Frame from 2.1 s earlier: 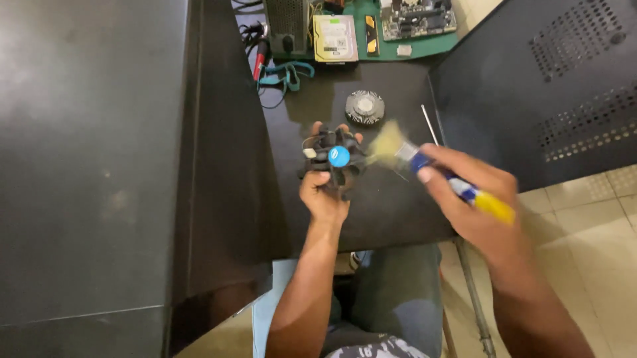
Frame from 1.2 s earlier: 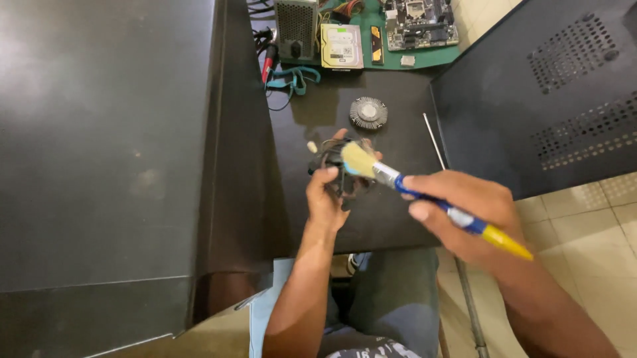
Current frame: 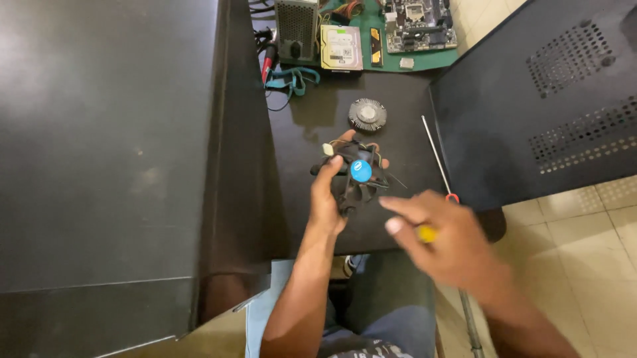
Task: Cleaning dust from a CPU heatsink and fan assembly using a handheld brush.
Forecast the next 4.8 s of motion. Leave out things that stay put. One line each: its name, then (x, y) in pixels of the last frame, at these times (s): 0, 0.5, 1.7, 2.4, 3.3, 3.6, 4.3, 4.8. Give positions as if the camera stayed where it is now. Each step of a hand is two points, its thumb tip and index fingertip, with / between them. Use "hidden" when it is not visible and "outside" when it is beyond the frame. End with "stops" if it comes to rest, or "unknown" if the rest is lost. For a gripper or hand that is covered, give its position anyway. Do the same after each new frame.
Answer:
black CPU fan with blue label: (355, 173) (358, 175) (360, 177) (366, 179) stops
blue and yellow paintbrush: (422, 235) (423, 239) (421, 231) (464, 261) (441, 255) (402, 253) (446, 254) (438, 247)
left hand: (339, 158)/(351, 134) (333, 155)/(354, 137) (337, 153)/(356, 139) (351, 169)/(366, 142) (348, 169)/(363, 142) (344, 168)/(364, 140) (350, 165)/(366, 141) (356, 166)/(360, 143)
right hand: (394, 223)/(384, 208) (416, 226)/(388, 226) (400, 214)/(393, 213) (461, 261)/(426, 243) (416, 231)/(444, 258) (382, 241)/(374, 212) (425, 236)/(425, 249) (415, 223)/(429, 250)

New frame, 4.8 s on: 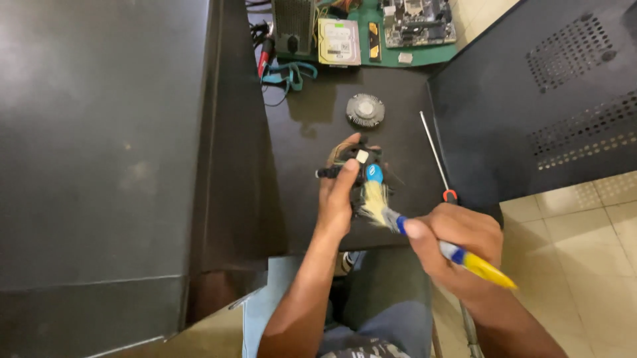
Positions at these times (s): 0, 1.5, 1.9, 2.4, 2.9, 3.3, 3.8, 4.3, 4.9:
black CPU fan with blue label: (364, 177) (351, 173) (362, 175) (356, 176) (346, 173) (350, 174) (354, 174) (356, 177) (357, 180)
blue and yellow paintbrush: (436, 244) (444, 238) (383, 250) (437, 227) (416, 223) (416, 222) (398, 243) (434, 228) (437, 236)
left hand: (354, 162)/(358, 139) (329, 155)/(343, 140) (333, 152)/(362, 143) (335, 156)/(340, 144) (326, 140)/(339, 150) (337, 146)/(346, 156) (332, 144)/(348, 141) (344, 138)/(354, 143) (346, 155)/(346, 146)
right hand: (412, 219)/(426, 247) (425, 212)/(462, 245) (363, 238)/(356, 199) (416, 222)/(404, 214) (396, 214)/(390, 215) (395, 213)/(393, 220) (385, 230)/(371, 197) (411, 223)/(403, 217) (412, 217)/(441, 249)

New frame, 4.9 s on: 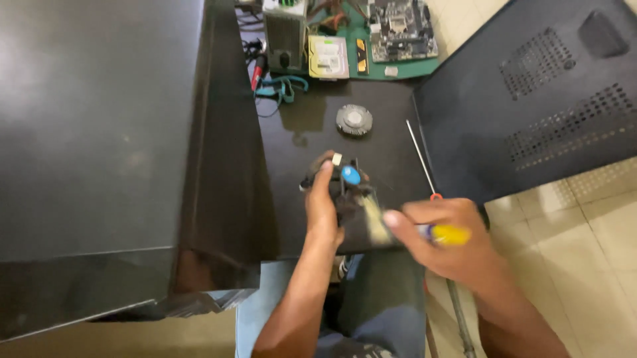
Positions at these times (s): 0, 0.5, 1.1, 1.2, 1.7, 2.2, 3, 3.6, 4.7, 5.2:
black CPU fan with blue label: (344, 184) (349, 183) (349, 183) (348, 181) (342, 180) (345, 182) (348, 187) (364, 203) (353, 204) (329, 209)
blue and yellow paintbrush: (416, 231) (379, 253) (441, 237) (420, 235) (437, 215) (412, 250) (444, 226) (469, 201) (536, 203) (533, 228)
left hand: (333, 160)/(333, 153) (327, 162)/(341, 149) (333, 165)/(335, 150) (332, 162)/(336, 146) (322, 168)/(337, 141) (323, 170)/(331, 143) (331, 182)/(349, 147) (380, 208)/(379, 161) (331, 203)/(359, 159) (295, 193)/(338, 160)
right hand: (393, 214)/(421, 243) (362, 243)/(348, 209) (426, 214)/(413, 229) (400, 213)/(415, 246) (437, 200)/(420, 213) (388, 232)/(399, 255) (438, 202)/(420, 225) (484, 185)/(449, 194) (571, 181)/(525, 187) (598, 243)/(528, 220)

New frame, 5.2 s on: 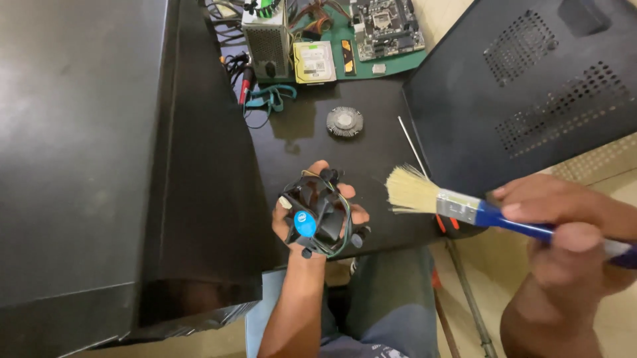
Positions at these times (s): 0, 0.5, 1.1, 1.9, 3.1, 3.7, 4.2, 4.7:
black CPU fan with blue label: (318, 214) (330, 183) (339, 186) (354, 209) (346, 195) (343, 197) (331, 196) (337, 197)
blue and yellow paintbrush: (518, 221) (429, 254) (425, 237) (399, 240) (430, 251) (423, 230) (390, 249) (400, 241)
left hand: (284, 200)/(323, 165) (296, 178)/(319, 146) (288, 182)/(324, 142) (377, 267)/(352, 156) (329, 183)/(337, 151) (316, 185)/(342, 151) (292, 182)/(334, 151) (302, 187)/(334, 150)
right hand: (580, 234)/(514, 212) (429, 271)/(401, 248) (417, 210)/(410, 244) (384, 212)/(376, 221) (408, 237)/(418, 262) (408, 207)/(395, 195) (375, 234)/(368, 195) (381, 221)/(363, 203)

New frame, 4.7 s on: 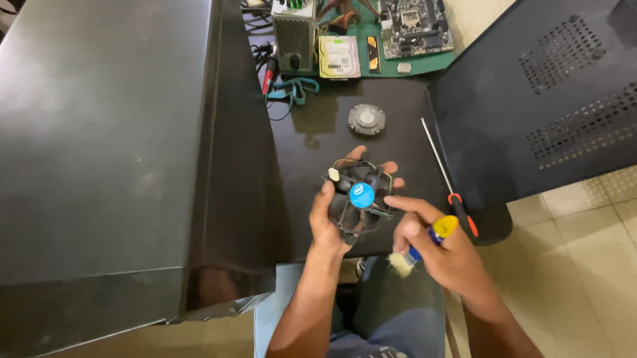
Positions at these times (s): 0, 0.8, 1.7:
black CPU fan with blue label: (360, 197) (359, 192) (348, 185)
blue and yellow paintbrush: (424, 246) (420, 265) (468, 288)
left hand: (326, 184)/(360, 148) (355, 184)/(340, 152) (327, 175)/(331, 149)
right hand: (406, 224)/(387, 205) (398, 250)/(396, 242) (455, 282)/(440, 272)

